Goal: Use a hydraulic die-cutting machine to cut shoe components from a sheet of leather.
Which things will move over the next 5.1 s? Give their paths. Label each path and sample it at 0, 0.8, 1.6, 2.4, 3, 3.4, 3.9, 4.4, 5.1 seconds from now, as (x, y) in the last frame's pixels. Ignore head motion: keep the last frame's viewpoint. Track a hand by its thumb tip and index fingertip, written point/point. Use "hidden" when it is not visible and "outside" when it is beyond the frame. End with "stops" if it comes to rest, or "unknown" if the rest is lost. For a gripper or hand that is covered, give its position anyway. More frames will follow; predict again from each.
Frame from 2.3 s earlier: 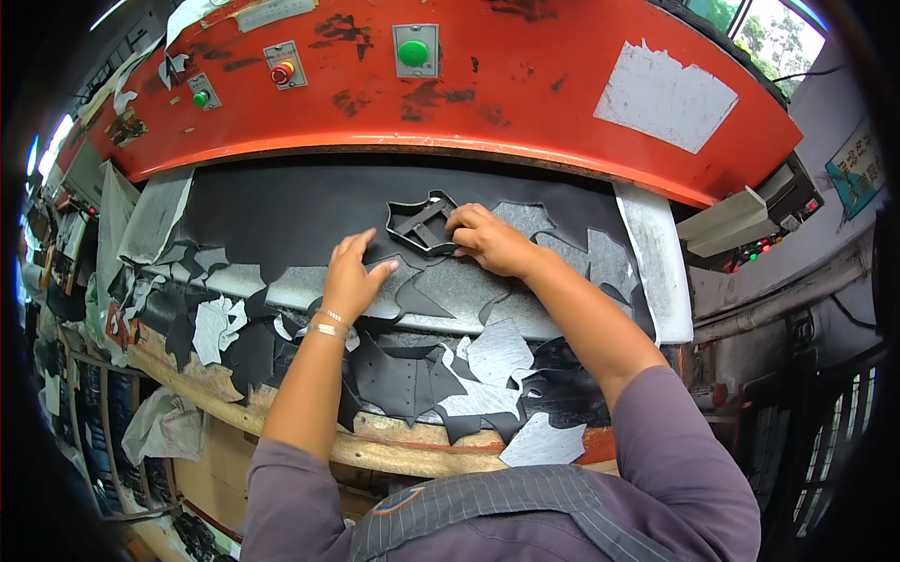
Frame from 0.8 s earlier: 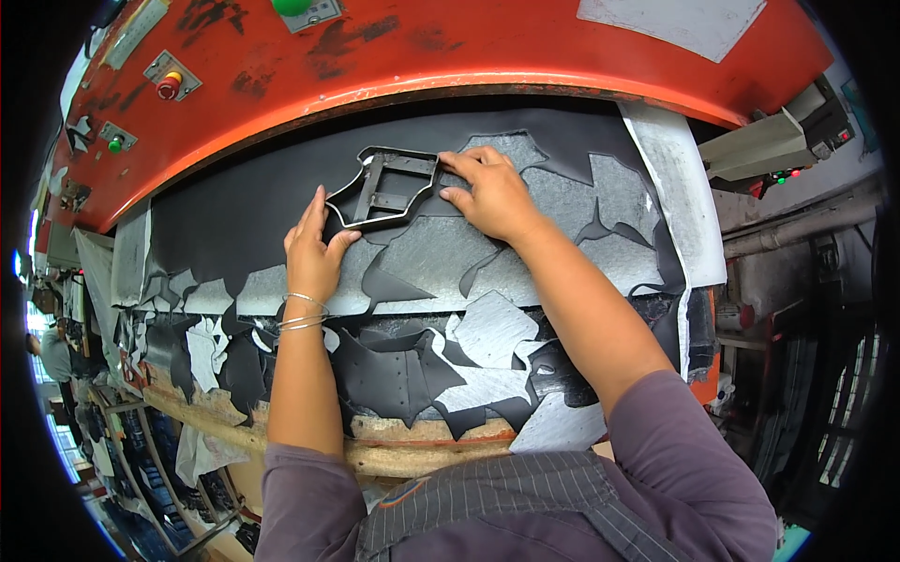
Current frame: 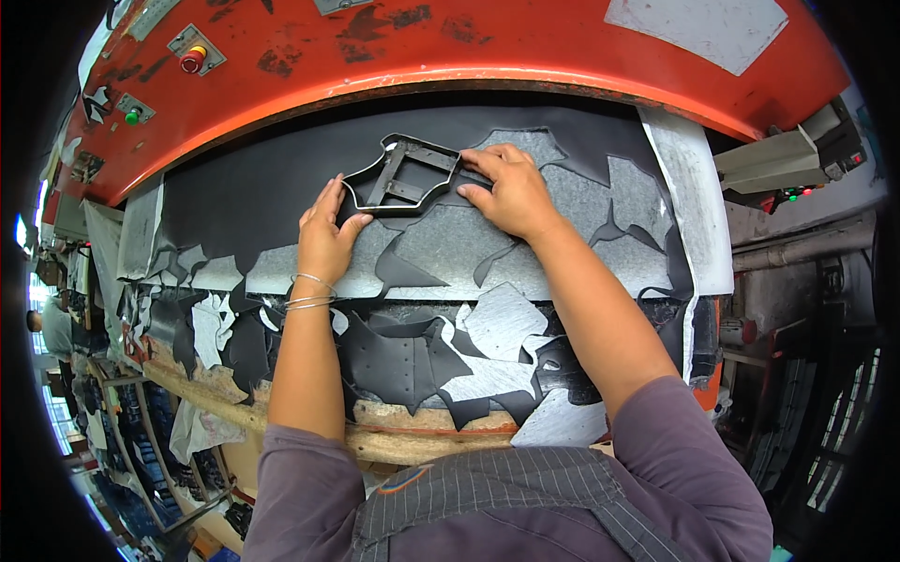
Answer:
metal cutting die: (401, 176) (419, 177) hidden hidden (429, 203) (441, 323) (506, 224) (514, 201) (382, 141)
black cut leather piece: hidden hidden hidden hidden (414, 200) (414, 200) (428, 192) (417, 419) (421, 413)
left hand: (358, 218)/(338, 174) (357, 218)/(351, 176) (112, 211)/(128, 220) (362, 459)/(359, 449) (350, 265)/(376, 245) (410, 299)/(423, 253) (409, 207)/(388, 200) (385, 399)/(386, 375) (390, 182)/(324, 141)
right hand: (467, 189)/(467, 156) (476, 193)/(478, 158) (316, 136)/(355, 135) (379, 431)/(403, 403) (407, 254)/(436, 206) (425, 331)/(440, 292) (513, 268)/(514, 238) (518, 239)/(536, 215) (426, 155)/(429, 121)

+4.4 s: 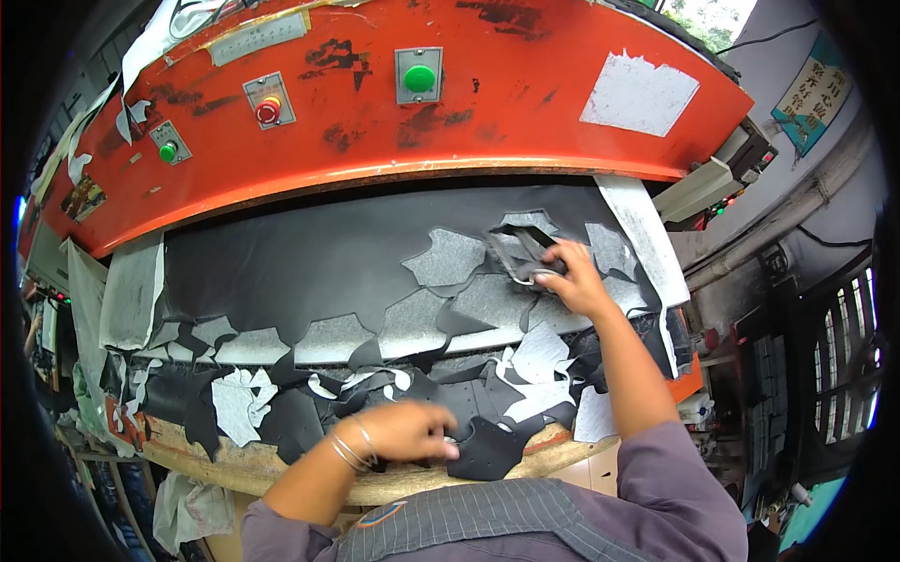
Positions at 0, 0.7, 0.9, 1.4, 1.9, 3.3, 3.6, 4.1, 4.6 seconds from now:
metal cutting die: (523, 254) (404, 216) (404, 216) (406, 240) hidden (401, 241) (426, 385) (386, 401) (355, 296)
cut leather piece with white backing: hidden hidden hidden hidden hidden hidden (431, 405) (398, 441) (334, 441)
left hand: (458, 435)/(448, 417) (418, 250)/(356, 214) (417, 250)/(355, 214) (371, 266)/(307, 240) (162, 282)/(137, 255) (358, 284)/(389, 285) (375, 337)/(423, 326) (377, 395)/(389, 389) (312, 416)/(294, 375)
right hand: (533, 281)/(543, 261) (444, 227)/(442, 199) (445, 224)/(442, 200) (460, 244)/(471, 218) (424, 202)/(457, 193) (406, 280)/(410, 275) (460, 437)/(448, 382) (408, 448)/(397, 417) (385, 343)/(378, 333)

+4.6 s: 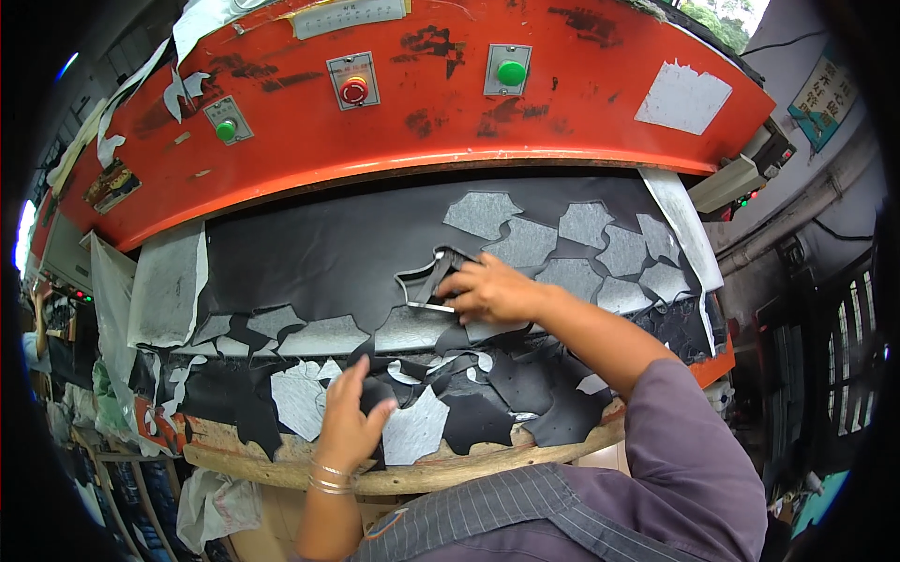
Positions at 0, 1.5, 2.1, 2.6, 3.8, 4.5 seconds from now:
metal cutting die: (436, 280) (450, 265) hidden hidden (478, 364) (394, 239)
black cut leather piece: hidden hidden hidden hidden (440, 308) (476, 392)
left hand: (394, 404)/(371, 363) (378, 288)/(343, 256) (325, 418)/(315, 419) (437, 487)/(419, 465) (424, 318)/(414, 300) (437, 373)/(418, 346)
right hand: (466, 326)/(458, 316) (495, 274)/(515, 228) (472, 428)/(483, 401) (462, 481)/(456, 464) (466, 363)/(470, 341) (432, 242)/(412, 228)

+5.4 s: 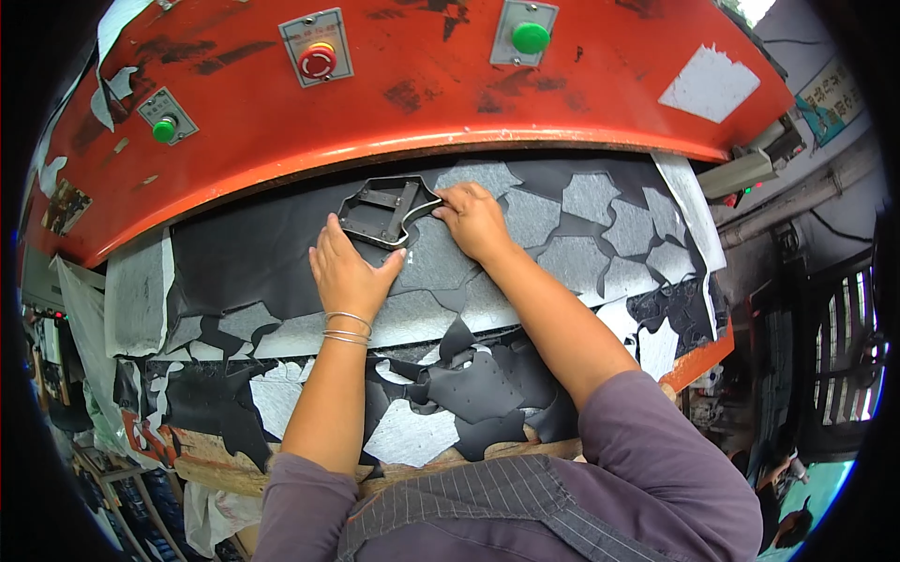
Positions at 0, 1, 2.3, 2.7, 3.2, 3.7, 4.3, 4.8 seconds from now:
metal cutting die: (387, 211) hidden (413, 377) (362, 353) (336, 273) (346, 266) (311, 326) (317, 312)
cut leather piece with white backing: (411, 434) (411, 434) hidden (319, 418) (304, 418) stops
cut leather piece with white backing: hidden hidden (428, 359) (413, 423) stops
left hand: (396, 253)/(331, 215) (366, 493)/(358, 492) (381, 331)/(417, 351) (304, 404)/(294, 364) (337, 310)/(286, 256) (331, 301)/(294, 251) (172, 307)/(177, 298) (323, 509)/(310, 492)
right hand: (436, 214)/(436, 194) (436, 523)/(423, 489) (388, 427)/(392, 398) (380, 406)/(389, 395) (381, 297)/(384, 262) (391, 289)/(404, 252) (640, 210)/(671, 160) (363, 523)/(357, 486)

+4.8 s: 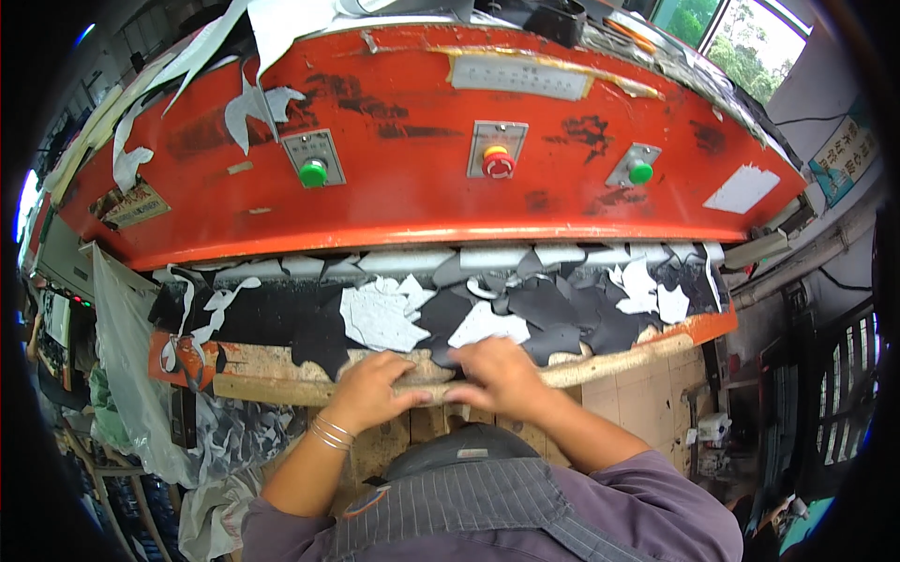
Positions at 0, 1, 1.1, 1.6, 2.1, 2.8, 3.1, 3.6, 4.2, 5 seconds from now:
metal cutting die: (445, 221) (440, 217) (444, 214) (430, 308) (396, 330) (413, 185) stops
cut leather piece with white backing: hidden hidden hidden (428, 315) (389, 335) (368, 331) stops
left hand: (415, 381)/(405, 366) (415, 281)/(413, 271) (420, 260)/(417, 245) (412, 276)/(448, 282) (381, 298)/(409, 302) (395, 224)/(379, 200) (414, 209)/(382, 172) (407, 202)/(381, 181) stops
right hand: (460, 379)/(466, 338) (438, 246)/(450, 230) (443, 246)/(454, 231) (445, 306)/(435, 273) (397, 319)/(382, 291) (433, 173)/(457, 161) (454, 196)/(462, 176) (455, 197)/(465, 165) (455, 197)/(468, 168) (457, 193)/(472, 165)

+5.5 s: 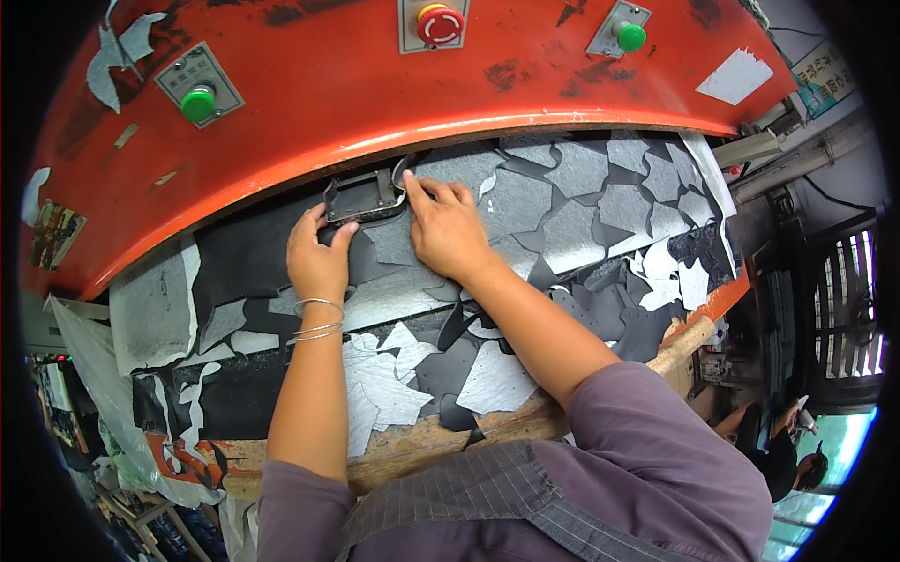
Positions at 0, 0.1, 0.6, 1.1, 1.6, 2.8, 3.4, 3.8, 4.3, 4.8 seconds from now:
metal cutting die: (366, 194) (366, 190) (369, 187) (366, 189) hidden (379, 238) (392, 380) (404, 403) (292, 280) (301, 258)
cut leather piece with white backing: hidden hidden hidden hidden hidden hidden (353, 326) (365, 386) (360, 426) (360, 426)
left hand: (351, 226)/(323, 207) (347, 225)/(321, 206) (345, 223)/(321, 209) (346, 222)/(318, 204) (215, 162)/(220, 188) (313, 352)/(288, 344) (328, 379)/(369, 356) (369, 390)/(394, 380) (311, 340)/(239, 303) (322, 294)/(252, 269)
right hand: (418, 217)/(413, 173) (417, 220)/(411, 179) (393, 218)/(404, 192) (393, 217)/(405, 189) (729, 70)/(731, 77) (399, 349)/(409, 311) (425, 424)/(412, 391) (438, 431)/(436, 412) (342, 290)/(332, 278) (358, 253)/(352, 221)

